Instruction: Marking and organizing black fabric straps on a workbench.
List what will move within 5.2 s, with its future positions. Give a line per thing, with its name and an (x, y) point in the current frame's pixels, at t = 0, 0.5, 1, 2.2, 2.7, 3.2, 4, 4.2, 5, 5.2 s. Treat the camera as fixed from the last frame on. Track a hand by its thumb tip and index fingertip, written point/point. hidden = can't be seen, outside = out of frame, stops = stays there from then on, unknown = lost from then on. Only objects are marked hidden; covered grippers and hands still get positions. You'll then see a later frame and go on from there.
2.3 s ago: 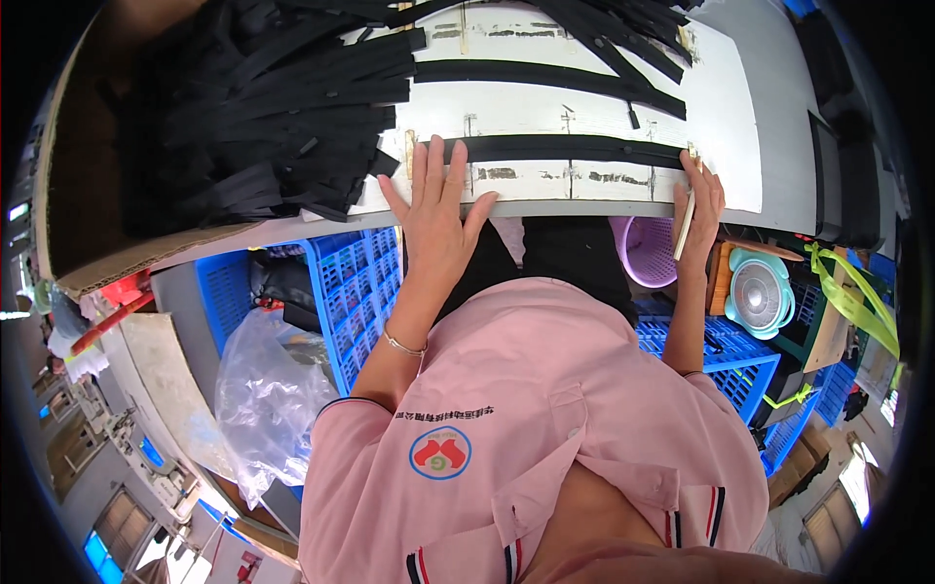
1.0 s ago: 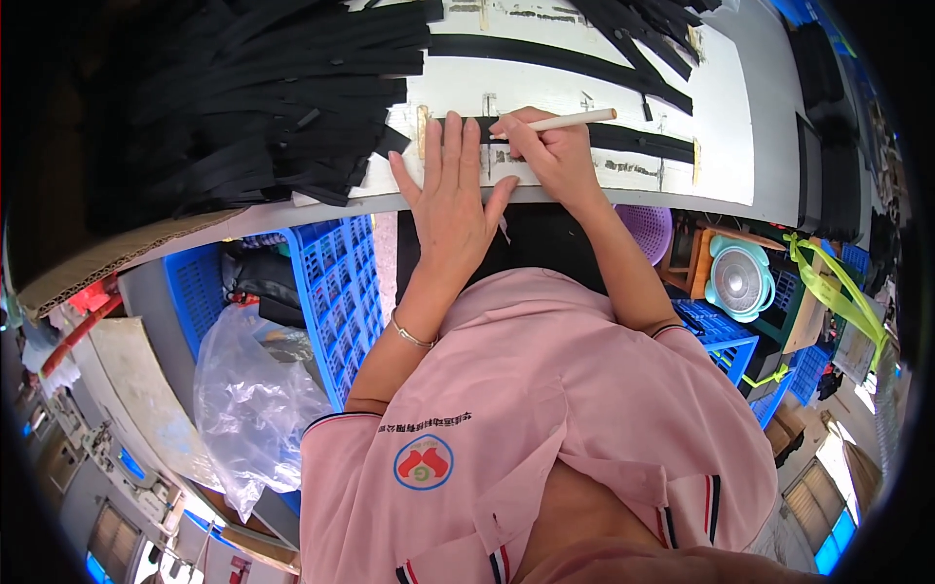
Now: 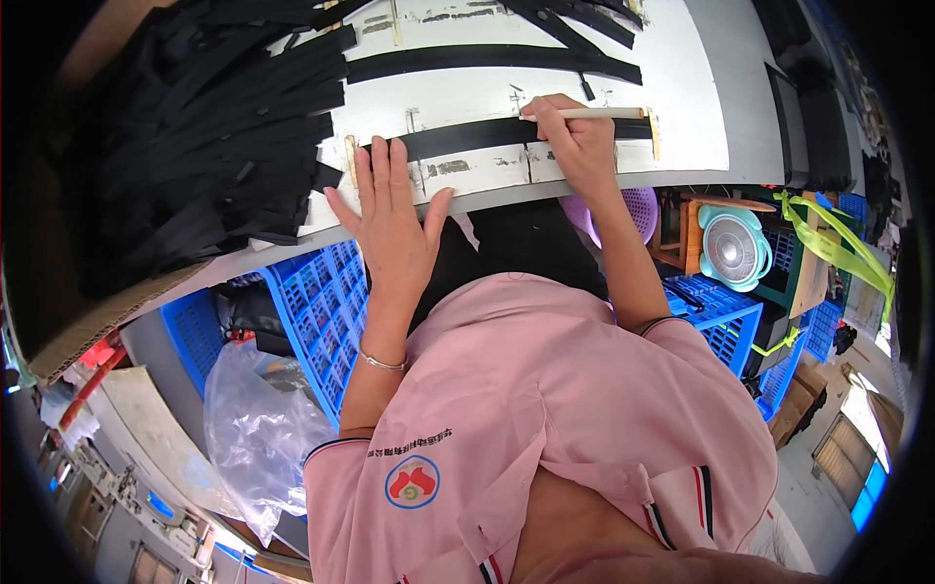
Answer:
white marking pencil: (584, 114) (578, 114) (572, 116) (650, 121) (652, 123) (672, 134) (674, 125) (672, 123) (645, 198) (647, 200)
black fabric strap: (500, 131) (508, 133) (515, 129) hidden (517, 133) (510, 135) (500, 34) stops
left hand: (448, 193)/(395, 145) (511, 145)/(509, 128) (506, 143)/(505, 132) unknown
right hand: (535, 105)/(525, 114) (526, 106)/(521, 112) (526, 118)/(522, 129) (617, 108)/(602, 116) (613, 120)/(605, 131) (638, 121)/(622, 135) (642, 107)/(624, 115) (643, 106)/(625, 109) (629, 160)/(640, 131) (633, 159)/(641, 132)

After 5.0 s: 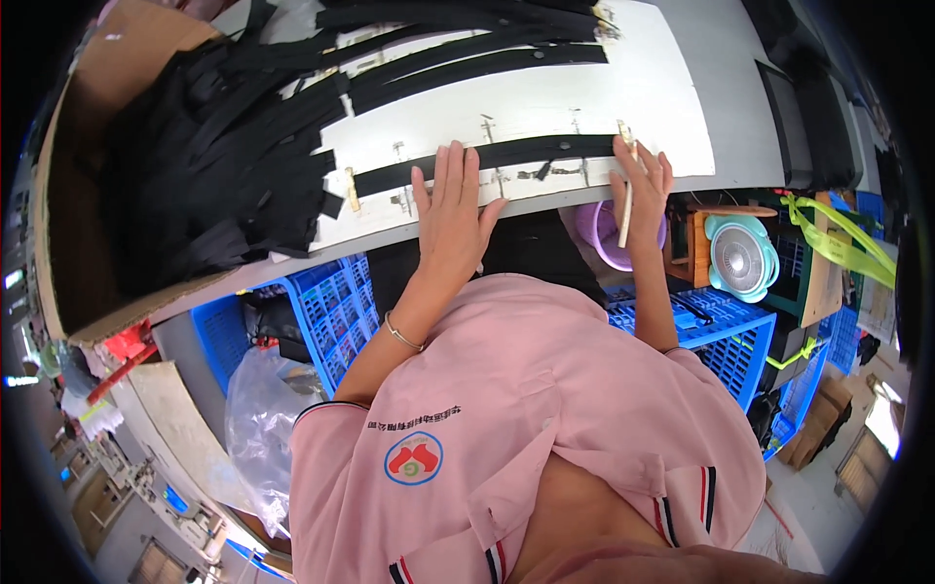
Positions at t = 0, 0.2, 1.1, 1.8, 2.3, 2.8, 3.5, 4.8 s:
white marking pencil: (627, 209) (629, 211) (460, 145) (457, 149) (555, 132) (549, 135) (540, 141) (628, 134)
left hand: (499, 202)/(470, 152) (444, 210)/(401, 172) (439, 207)/(393, 173) (439, 207)/(395, 173) (434, 211)/(390, 176) (494, 201)/(462, 153) (504, 202)/(486, 161) (568, 156)/(567, 148)
right hand: (611, 173)/(616, 144) (615, 172)/(619, 145) (417, 152)/(414, 154) (422, 163)/(417, 172) (511, 133)/(497, 140) (507, 131)/(500, 138) (501, 147)/(499, 154) (591, 127)/(581, 136)

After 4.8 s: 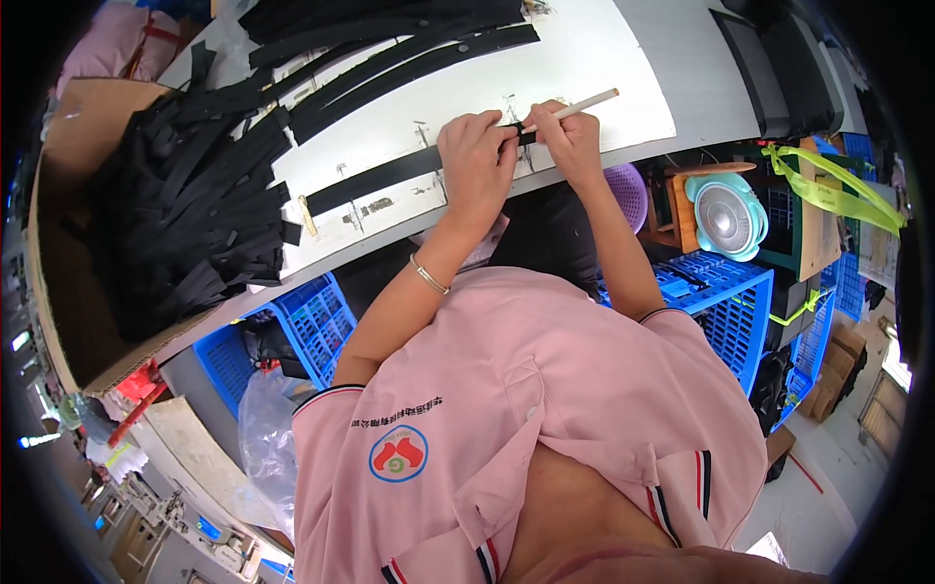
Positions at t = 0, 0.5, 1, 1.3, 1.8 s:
white marking pencil: (573, 109) (575, 108) (600, 110) (594, 109) (589, 108)
black fabric strap: (438, 158) (438, 157) (423, 106) stops
left hand: (513, 143)/(510, 135) (513, 147)/(513, 130) (488, 112)/(475, 86) (341, 204)/(341, 169) (283, 219)/(280, 218)
right hand: (532, 110)/(525, 120) (539, 117)/(532, 133) (562, 101)/(547, 110) (558, 99)/(545, 110) (553, 99)/(541, 109)

